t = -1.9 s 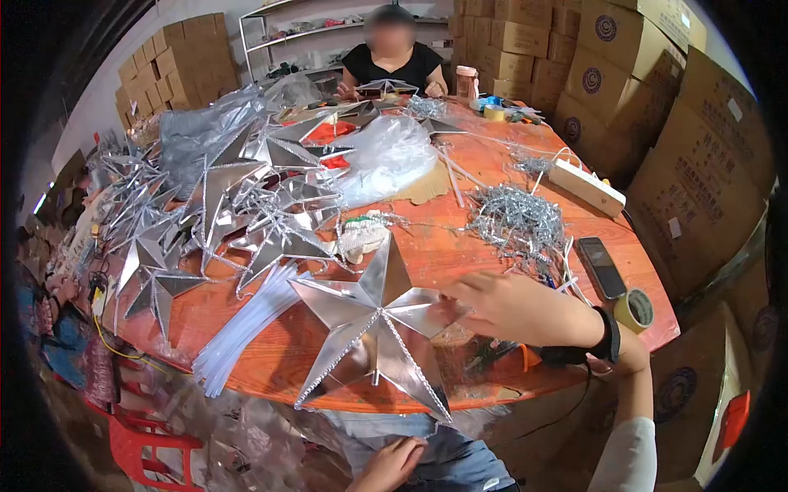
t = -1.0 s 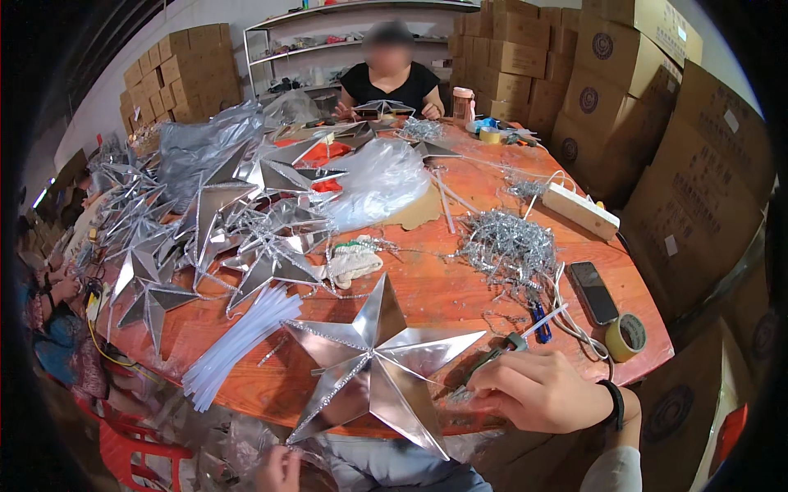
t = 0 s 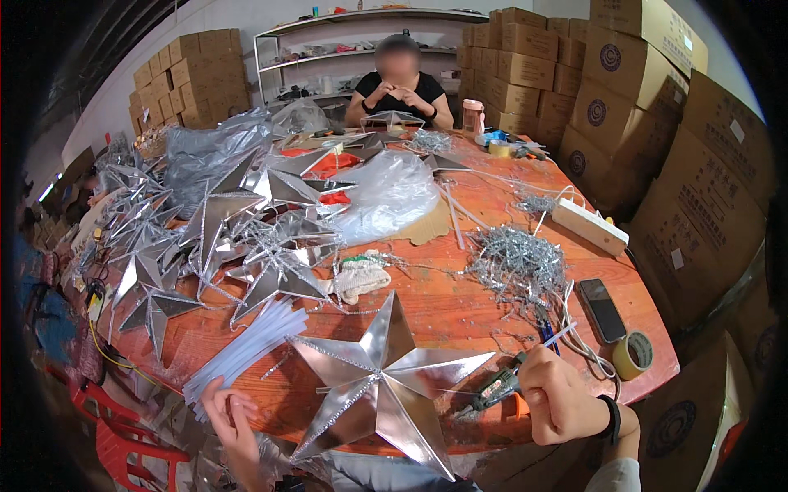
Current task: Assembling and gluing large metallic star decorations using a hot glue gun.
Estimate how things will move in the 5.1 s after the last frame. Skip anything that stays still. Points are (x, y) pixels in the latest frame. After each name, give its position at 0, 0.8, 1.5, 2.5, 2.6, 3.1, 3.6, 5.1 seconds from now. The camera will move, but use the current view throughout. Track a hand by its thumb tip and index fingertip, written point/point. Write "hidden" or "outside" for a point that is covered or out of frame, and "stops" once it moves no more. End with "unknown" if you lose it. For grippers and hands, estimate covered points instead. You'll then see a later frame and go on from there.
left hand: (230, 397)/(219, 376) (252, 375)/(250, 360) (239, 383)/(244, 376) (242, 388)/(248, 389) (243, 388)/(251, 391) (240, 386)/(253, 400) (240, 386)/(253, 396) (238, 389)/(247, 389)
right hand: (516, 397)/(524, 387) (514, 394)/(523, 381) (519, 384)/(529, 376) (573, 350)/(563, 351) (573, 349)/(562, 350) (577, 346)/(571, 329) (586, 333)/(583, 306) (572, 321)/(577, 299)

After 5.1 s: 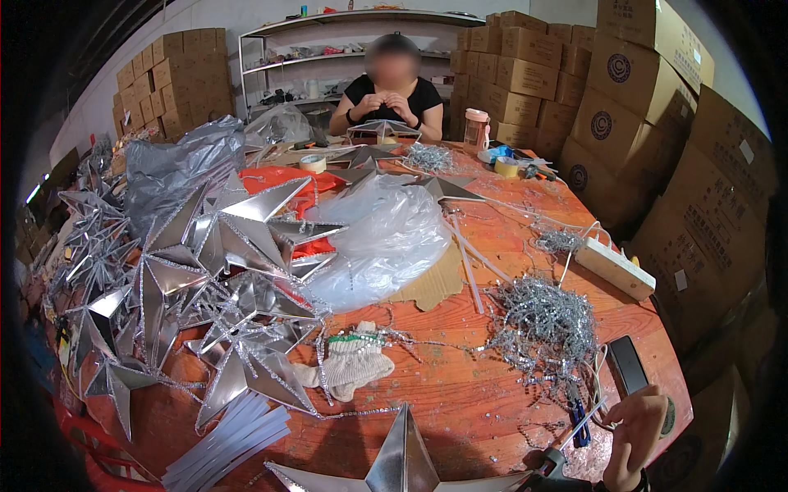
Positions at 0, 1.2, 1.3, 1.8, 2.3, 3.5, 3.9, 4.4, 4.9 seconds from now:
left hand: outside/(230, 491) outside outside outside outside outside outside outside outside
right hand: (620, 433)/(627, 402) (619, 426)/(626, 406) (609, 426)/(631, 407) (608, 425)/(620, 417) (612, 434)/(621, 423) (615, 445)/(622, 433) stops

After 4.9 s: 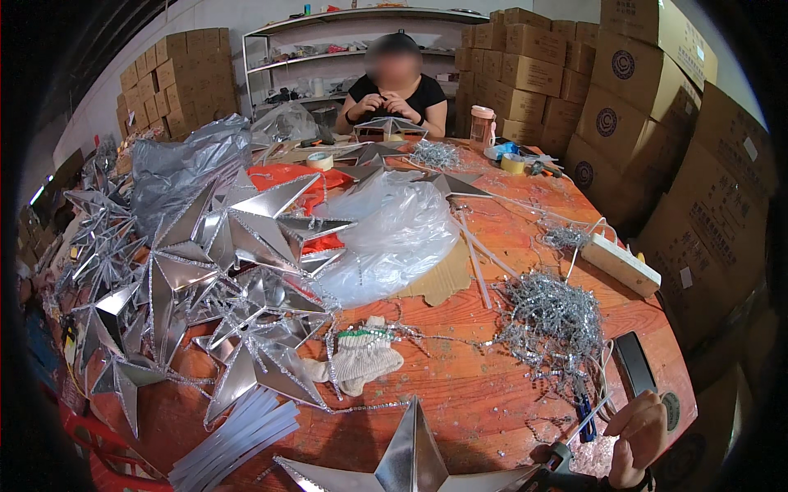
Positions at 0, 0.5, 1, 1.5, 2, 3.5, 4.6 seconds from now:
left hand: outside outside outside outside outside/(232, 490) (240, 472)/(244, 468) (236, 471)/(239, 467)
right hand: (618, 440)/(623, 429) (620, 443)/(624, 428) (616, 445)/(624, 422) (611, 446)/(619, 421) (608, 431)/(615, 420) (654, 406)/(644, 416) (625, 411)/(632, 382)

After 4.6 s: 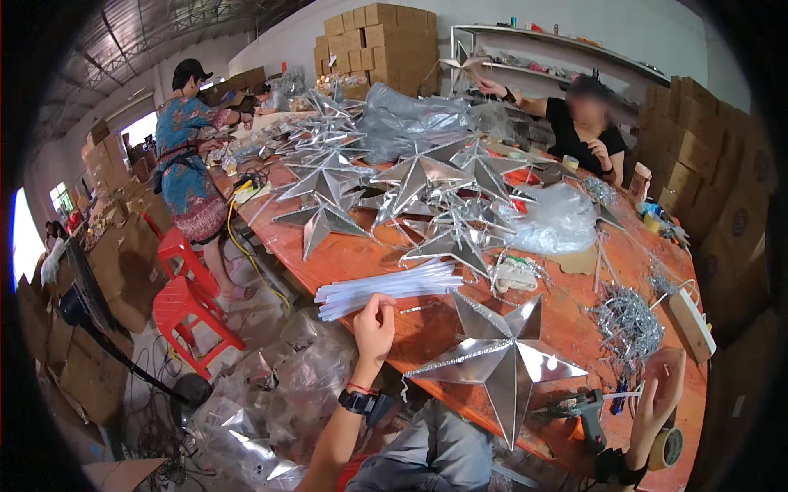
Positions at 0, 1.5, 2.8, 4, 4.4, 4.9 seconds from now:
left hand: (387, 302)/(391, 300) (362, 307)/(370, 307) (387, 286)/(395, 287) (394, 289)/(400, 293) (394, 290)/(400, 292) (400, 291)/(406, 295)
right hand: (650, 370)/(660, 343) (632, 421)/(635, 401) (613, 425)/(621, 407) (602, 429)/(603, 421) (605, 426)/(595, 424) (607, 433)/(602, 433)

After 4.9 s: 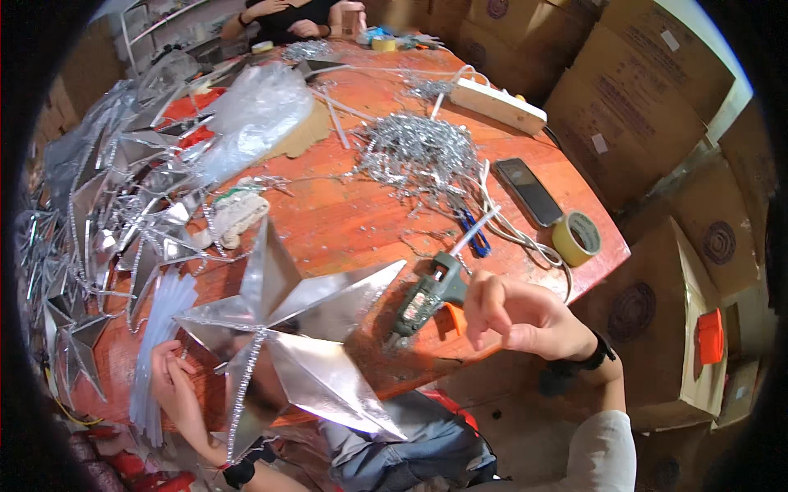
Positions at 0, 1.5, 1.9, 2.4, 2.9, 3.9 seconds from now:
dark green hot glue gun: (430, 293) (430, 293) (434, 294) (501, 282) (437, 259) (394, 293)
left hand: (167, 352)/(176, 346) (170, 355)/(183, 350) (150, 360)/(152, 348) unknown
right hand: (511, 343)/(501, 335) (484, 284)/(492, 273) (470, 309)/(479, 279) (534, 302)/(538, 260) (453, 304)/(450, 240) (425, 330)/(407, 283)

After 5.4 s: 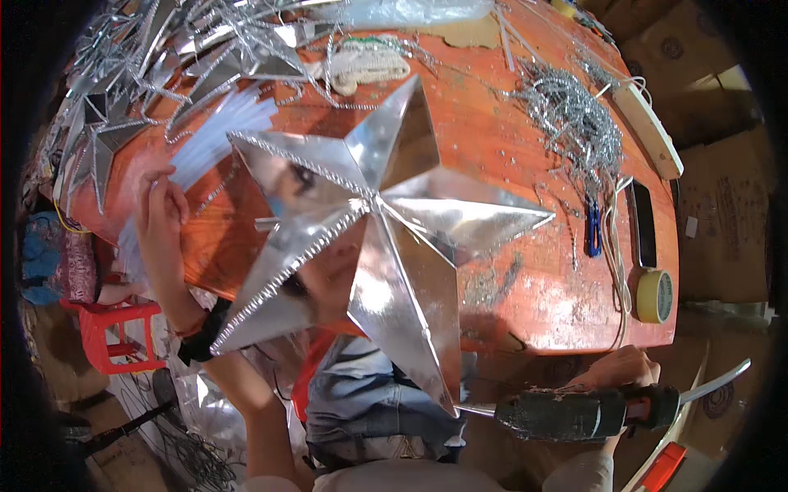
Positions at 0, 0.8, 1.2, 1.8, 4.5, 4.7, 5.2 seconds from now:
dark green hot glue gun: (579, 413) (570, 412) (575, 263) (565, 254) stops
thin silver trim strip: hidden hidden hidden hidden (424, 474) (385, 479) (427, 465)
left hand: (161, 183)/(172, 172) (170, 181)/(177, 168) (161, 189)/(172, 180) (167, 187)/(176, 170) (373, 481)/(376, 465) (365, 456)/(365, 454) (322, 449)/(324, 443)
right hand: (569, 381)/(573, 374) (570, 393)/(593, 373) (571, 296)/(588, 274) (590, 156)/(579, 142) outside outside (552, 470)/(538, 471)

